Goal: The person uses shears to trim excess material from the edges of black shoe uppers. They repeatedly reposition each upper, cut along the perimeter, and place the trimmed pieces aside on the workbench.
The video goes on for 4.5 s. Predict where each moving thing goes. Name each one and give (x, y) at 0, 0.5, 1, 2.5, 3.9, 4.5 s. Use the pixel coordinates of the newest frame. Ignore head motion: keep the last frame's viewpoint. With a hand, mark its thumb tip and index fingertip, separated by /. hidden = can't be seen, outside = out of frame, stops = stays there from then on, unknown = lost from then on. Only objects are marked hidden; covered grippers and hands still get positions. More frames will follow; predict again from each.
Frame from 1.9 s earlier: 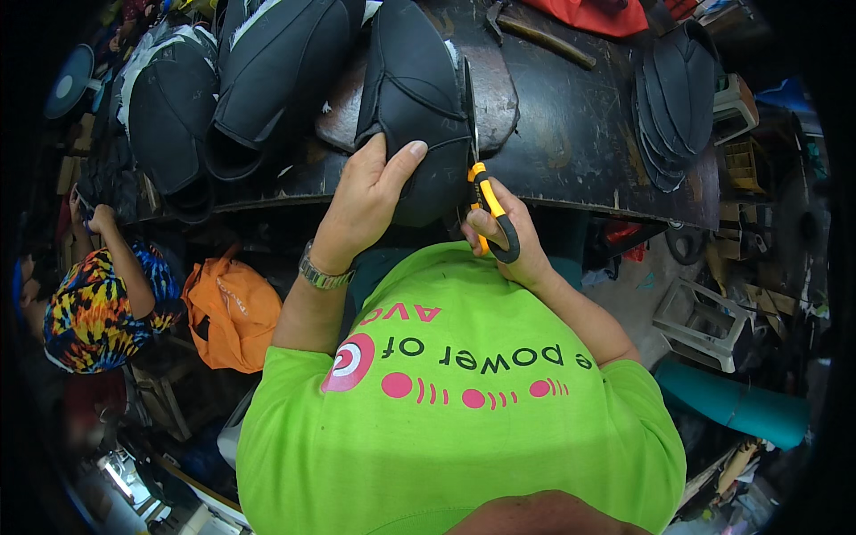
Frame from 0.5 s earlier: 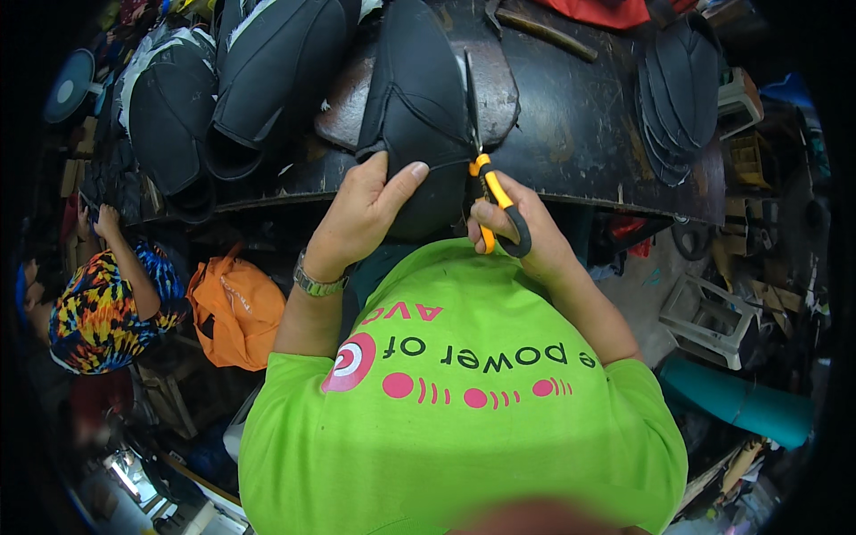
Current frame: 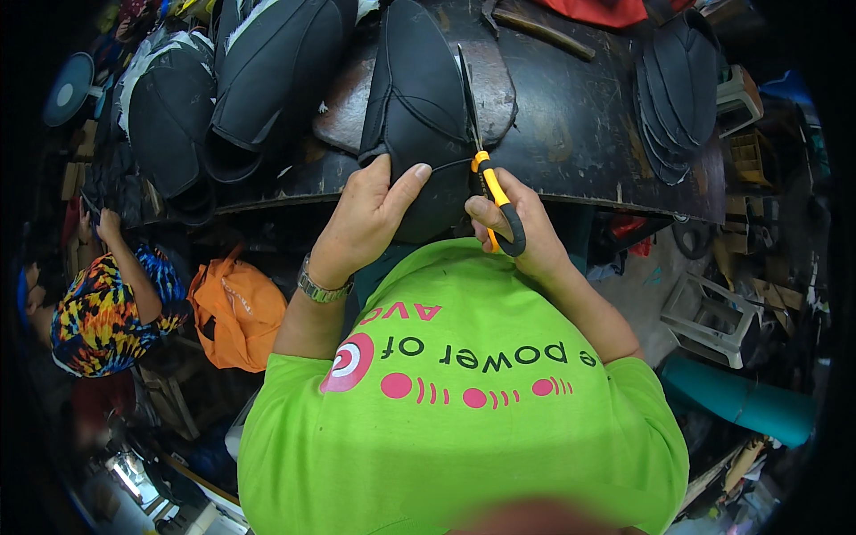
orange and black shears: (480, 160) (480, 163) (516, 136) (537, 146) (611, 99) (560, 144)
black shoe upper with white lining: (419, 118) (418, 119) (401, 120) hidden (480, 149) (483, 177)
left hand: (423, 168)/(398, 191) (422, 172)/(397, 192) (401, 161)/(404, 155) unknown
right hand: (462, 201)/(476, 203) (463, 202)/(473, 205) (518, 188)/(543, 151) (564, 174)/(574, 149) (573, 130)/(588, 116) (630, 171)/(611, 127)

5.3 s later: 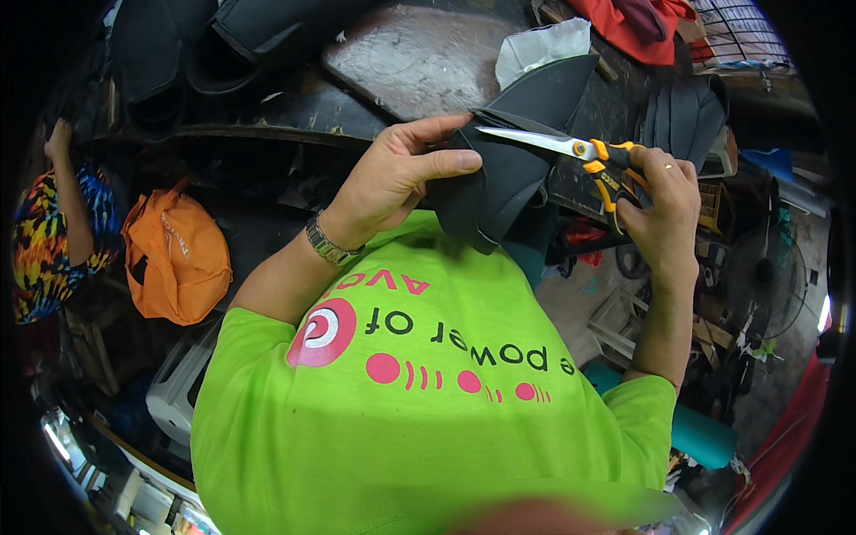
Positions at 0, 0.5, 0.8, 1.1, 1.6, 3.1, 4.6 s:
orange and black shears: (588, 151) (613, 120) (596, 124) (613, 127) (613, 127) (591, 121) (522, 169)
black shoe upper with white lining: (511, 155) (491, 137) (481, 108) (503, 104) (483, 97) (437, 114) (437, 102)
left hand: (465, 160)/(480, 121) (452, 132)/(471, 122) (397, 87)/(445, 92) (395, 94)/(456, 101) (418, 83)/(435, 64) (423, 29)/(430, 11) (386, 19)/outside
right hand: (631, 194)/(634, 160) (593, 155)/(614, 156) (591, 158)/(612, 157) (607, 142)/(535, 136) (527, 152)/(511, 111) (594, 153)/(608, 149) (528, 216)/(503, 190)

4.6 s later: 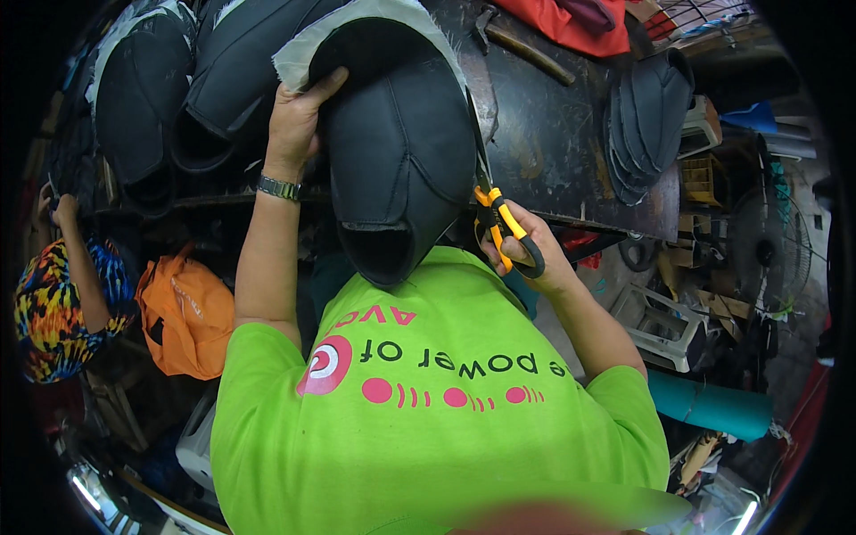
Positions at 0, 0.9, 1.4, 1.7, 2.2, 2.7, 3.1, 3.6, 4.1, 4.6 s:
orange and black shears: (488, 195) (486, 207) (489, 197) (489, 194) (487, 197) (490, 182) (491, 198) (497, 198) (503, 200) (515, 210)
black shoe upper with white lining: (400, 147) (398, 150) (403, 157) (402, 157) (401, 158) (406, 166) (398, 175) (394, 191) (394, 201) (392, 214)
left hand: (337, 78)/(334, 50) (336, 77)/(336, 50) (342, 82)/(344, 58) (342, 81)/(344, 55) (343, 84)/(347, 59) (371, 90)/(381, 71) (380, 96)/(390, 75) (397, 111)/(412, 88) (409, 132)/(427, 108) (426, 156)/(443, 138)
right hand: (498, 240)/(477, 218) (497, 252)/(467, 230) (490, 246)/(463, 213) (493, 243)/(469, 201) (485, 241)/(487, 233) (487, 219)/(476, 210) (500, 234)/(486, 227) (505, 239)/(488, 222) (519, 245)/(486, 223) (533, 257)/(498, 221)

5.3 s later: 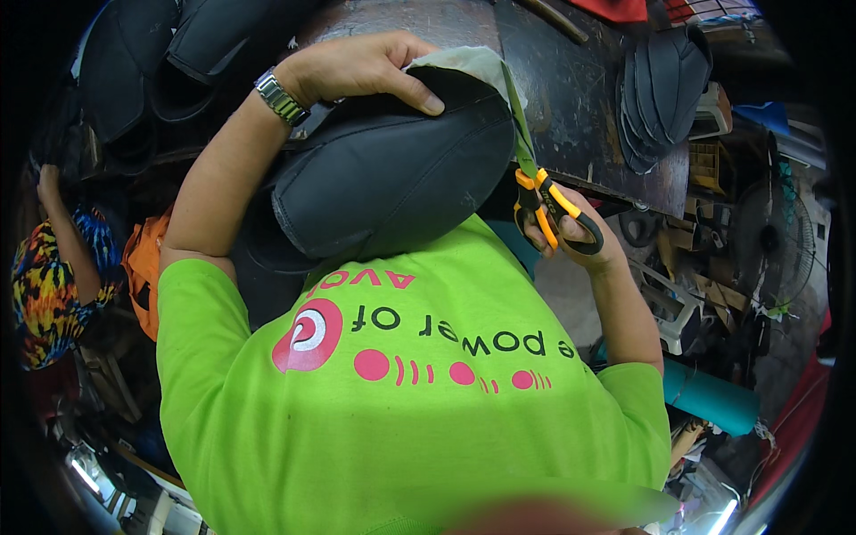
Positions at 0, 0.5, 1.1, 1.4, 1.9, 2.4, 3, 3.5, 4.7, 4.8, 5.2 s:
orange and black shears: (531, 175) (547, 185) (567, 178) (562, 181) (499, 160) (504, 160) (520, 159) (512, 168) (506, 161) stops
black shoe upper with white lining: (388, 171) (390, 177) (402, 190) (399, 161) (379, 107) (373, 91) (376, 102) (370, 92) (371, 100) stops
left hand: (438, 115)/(457, 104) (448, 125)/(472, 115) (471, 150)/(466, 135) (481, 140)/(471, 132) (457, 79)/(473, 58) (398, 169)/(407, 169) (412, 166)/(415, 143) (405, 143)/(412, 134) (399, 149)/(389, 133) stops
right hand: (565, 223)/(512, 189) (574, 225)/(537, 196) (597, 219)/(578, 202) (575, 228)/(569, 213) (510, 182)/(493, 197) (522, 181)/(503, 201) (540, 190)/(514, 204) (534, 190)/(510, 207) (528, 184)/(496, 197) (525, 187)/(494, 193) (521, 187)/(493, 194)

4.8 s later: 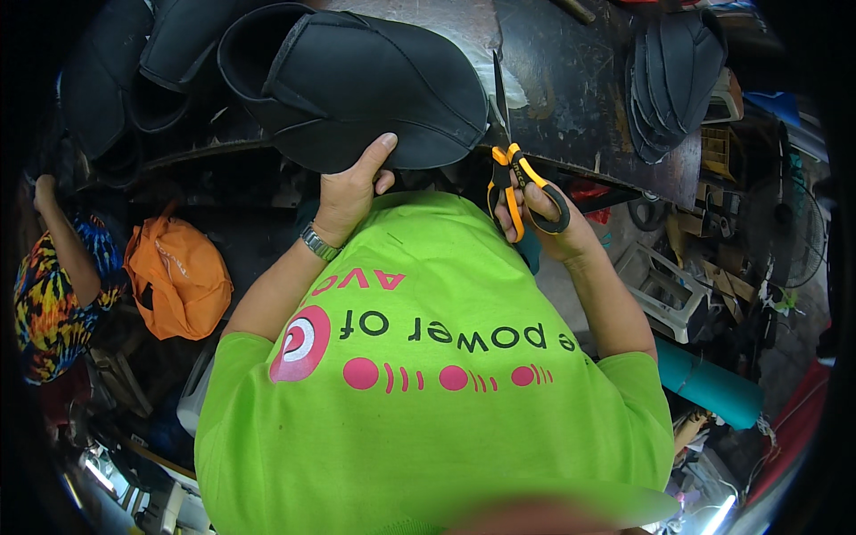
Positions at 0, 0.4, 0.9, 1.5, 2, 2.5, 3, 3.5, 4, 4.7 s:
orange and black shears: (507, 152) (504, 154) (506, 153) (504, 162) (489, 142) (496, 153) (493, 153) (496, 161) (478, 150) (481, 157)
black shoe upper with white lining: (361, 90) (362, 90) (364, 91) (362, 93) (358, 102) (358, 109) (359, 108) (358, 110) (354, 119) (350, 120)
left hand: (391, 141)/(381, 126) (392, 141)/(382, 126) (393, 141)/(386, 128) (383, 142)/(373, 123) (372, 160)/(367, 145) (371, 165)/(366, 144) (374, 164)/(366, 143) (375, 164)/(374, 153) (370, 179)/(369, 162) (365, 182)/(366, 167)
right hand: (527, 180)/(495, 185) (522, 180)/(494, 185) (509, 183)/(507, 193) (528, 191)/(504, 197) (518, 169)/(480, 183) (517, 186)/(493, 185) (503, 191)/(493, 190) (500, 198)/(502, 198) (504, 174)/(483, 194) (494, 193)/(483, 189)

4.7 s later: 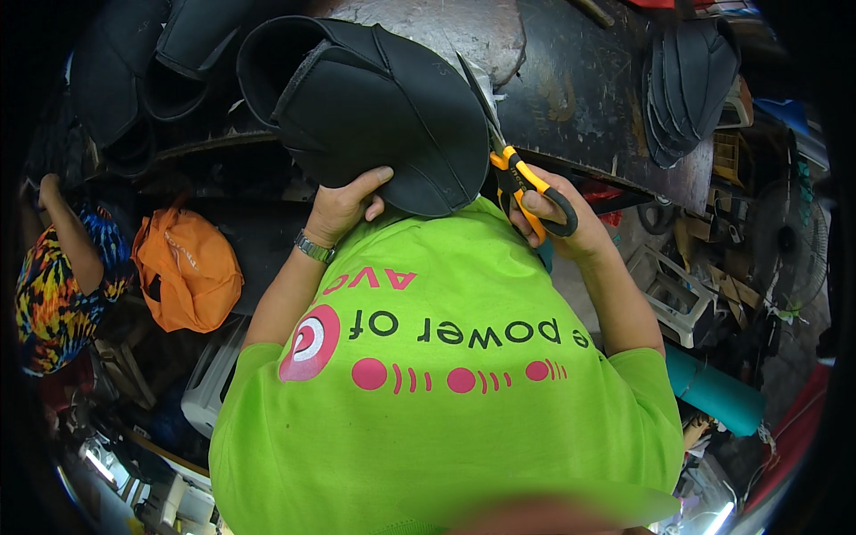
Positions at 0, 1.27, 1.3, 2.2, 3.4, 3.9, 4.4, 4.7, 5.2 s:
orange and black shears: (503, 156) (483, 156) (481, 156) (475, 129) (482, 168) (481, 170) (479, 164) (537, 96) (566, 70)
black shoe upper with white lining: (372, 115) (356, 124) (356, 124) (327, 94) (329, 100) (331, 102) (348, 116) (307, 102) (302, 91)
left hand: (384, 178)/(385, 162) (316, 246)/(318, 219) (305, 234)/(305, 209) (305, 138)/(270, 138) (314, 133)/(273, 145) (314, 129)/(276, 143) (329, 139)/(307, 138) (291, 163)/(272, 132) (295, 181)/(303, 164)
right hand: (517, 193)/(504, 189) (503, 184)/(486, 190) (502, 182)/(485, 189) (518, 166)/(474, 166) (487, 235)/(494, 202) (483, 230)/(497, 205) (477, 225)/(493, 200) (541, 142)/(553, 136) (568, 113)/(573, 108)

